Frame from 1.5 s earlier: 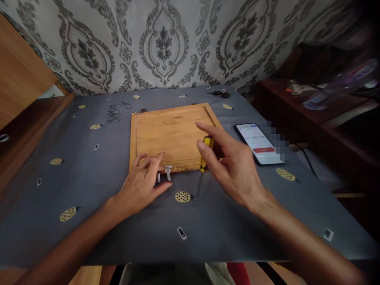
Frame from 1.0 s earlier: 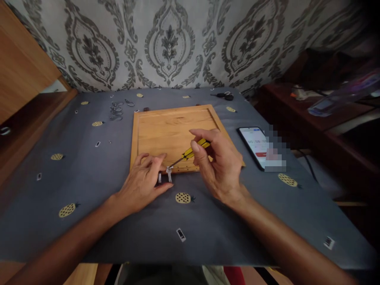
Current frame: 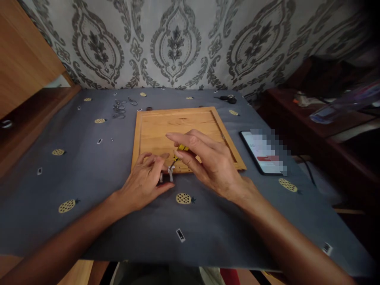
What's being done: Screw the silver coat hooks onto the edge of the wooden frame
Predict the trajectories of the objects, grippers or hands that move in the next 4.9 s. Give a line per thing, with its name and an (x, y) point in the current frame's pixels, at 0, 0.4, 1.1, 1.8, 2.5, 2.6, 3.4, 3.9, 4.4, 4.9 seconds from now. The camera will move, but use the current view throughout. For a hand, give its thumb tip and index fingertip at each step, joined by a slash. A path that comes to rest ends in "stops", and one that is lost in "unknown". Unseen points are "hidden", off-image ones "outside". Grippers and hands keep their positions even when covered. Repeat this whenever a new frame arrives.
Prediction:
left hand: (171, 182)/(173, 161) (171, 183)/(172, 158) (169, 182)/(171, 161) (169, 181)/(172, 161) (168, 181)/(170, 163) (169, 181)/(171, 164) (168, 180)/(170, 165) (168, 180)/(169, 164) (169, 180)/(168, 167) (168, 179)/(171, 163)
right hand: (178, 152)/(161, 137) (180, 151)/(171, 136) (176, 152)/(177, 147) (173, 155)/(178, 147) (173, 154)/(168, 142) (171, 155)/(171, 147) (172, 152)/(174, 147) (171, 151)/(186, 148) (173, 154)/(175, 151) (176, 153)/(170, 143)

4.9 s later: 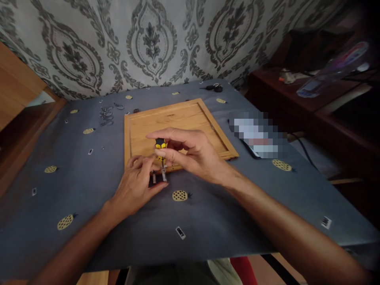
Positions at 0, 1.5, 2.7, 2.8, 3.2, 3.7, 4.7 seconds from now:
yellow and black screwdriver: (161, 152) (153, 148) (157, 148) (158, 150) stops
right hand: (156, 154)/(149, 144) (143, 148)/(148, 145) (145, 150)/(140, 140) (149, 150)/(139, 140) (151, 150)/(138, 140) (141, 151)/(150, 146) (153, 149)/(145, 135)

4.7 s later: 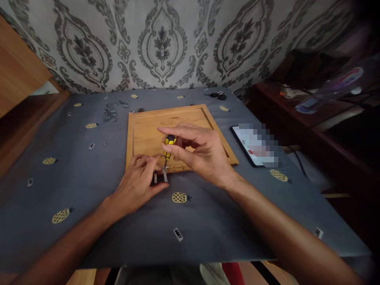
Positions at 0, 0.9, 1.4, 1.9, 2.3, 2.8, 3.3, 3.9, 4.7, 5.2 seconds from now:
left hand: (164, 182)/(166, 159) (167, 181)/(163, 170) (167, 180)/(162, 169) (166, 178)/(162, 168) (165, 181)/(165, 164) (164, 182)/(164, 164) (164, 181)/(164, 164) (164, 180)/(162, 167) stops
right hand: (162, 148)/(155, 134) (163, 148)/(147, 133) (153, 155)/(165, 147) (154, 154)/(159, 145) (159, 150)/(155, 145) (157, 149)/(154, 142) (162, 151)/(153, 144) (154, 153)/(149, 149) (149, 152)/(167, 147) (159, 159)/(163, 161)

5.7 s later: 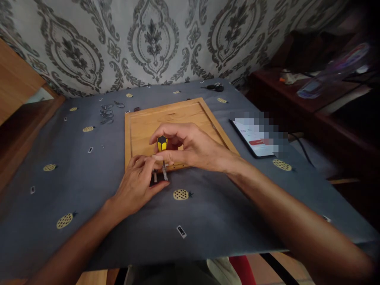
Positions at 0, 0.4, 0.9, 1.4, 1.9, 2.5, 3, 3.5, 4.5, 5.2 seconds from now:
left hand: (164, 179)/(161, 168) (164, 179)/(162, 166) (164, 179)/(162, 167) (165, 179)/(162, 168) (165, 179)/(163, 165) (164, 179)/(161, 166) (165, 179)/(162, 166) (160, 178)/(152, 148) (156, 180)/(155, 157) (165, 183)/(159, 162)
right hand: (153, 158)/(161, 151) (146, 158)/(171, 149) (151, 159)/(168, 156) (154, 160)/(167, 159) (149, 154)/(165, 152) (152, 155)/(160, 156) (150, 152)/(167, 157) stops

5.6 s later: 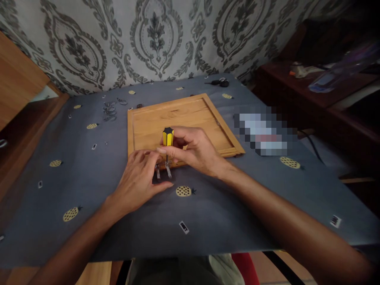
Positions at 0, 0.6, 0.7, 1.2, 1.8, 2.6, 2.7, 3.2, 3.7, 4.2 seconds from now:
yellow and black screwdriver: (168, 143) (168, 144) (167, 144) (167, 144) (176, 134) (168, 146) (167, 146) (166, 146) (165, 147) (162, 149)
left hand: (169, 180)/(164, 159) (167, 175)/(164, 162) (167, 175)/(163, 162) (167, 176)/(163, 162) (167, 177)/(165, 150) (136, 156)/(139, 143) (137, 157)/(140, 143) (141, 158)/(142, 145) (161, 179)/(156, 153) (161, 179)/(156, 159)
right hand: (156, 149)/(168, 152) (156, 149)/(171, 153) (154, 148)/(171, 153) (154, 148)/(169, 153) (162, 139)/(169, 142) (153, 151)/(164, 155) (154, 152)/(163, 154) (153, 153)/(163, 155) (152, 154)/(159, 154) (148, 157)/(158, 156)

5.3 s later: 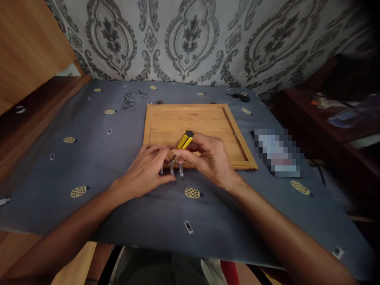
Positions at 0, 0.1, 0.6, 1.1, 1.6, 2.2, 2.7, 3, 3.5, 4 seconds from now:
yellow and black screwdriver: (182, 146) (182, 146) (181, 145) (180, 145) (188, 142) (189, 145) (183, 147) (181, 145) (216, 142) (217, 153)
left hand: (171, 175)/(174, 159) (172, 176)/(175, 156) (172, 176)/(171, 159) (173, 176)/(174, 157) (173, 176)/(174, 152) (173, 176)/(174, 153) (173, 175)/(175, 156) (173, 175)/(173, 159) (168, 170)/(166, 143) (185, 198)/(187, 193)
right hand: (172, 150)/(180, 154) (170, 151)/(181, 155) (174, 154)/(175, 154) (168, 147)/(186, 155) (175, 143)/(184, 149) (177, 147)/(185, 151) (173, 150)/(180, 155) (171, 150)/(179, 156) (202, 143)/(206, 146) (207, 153)/(209, 155)

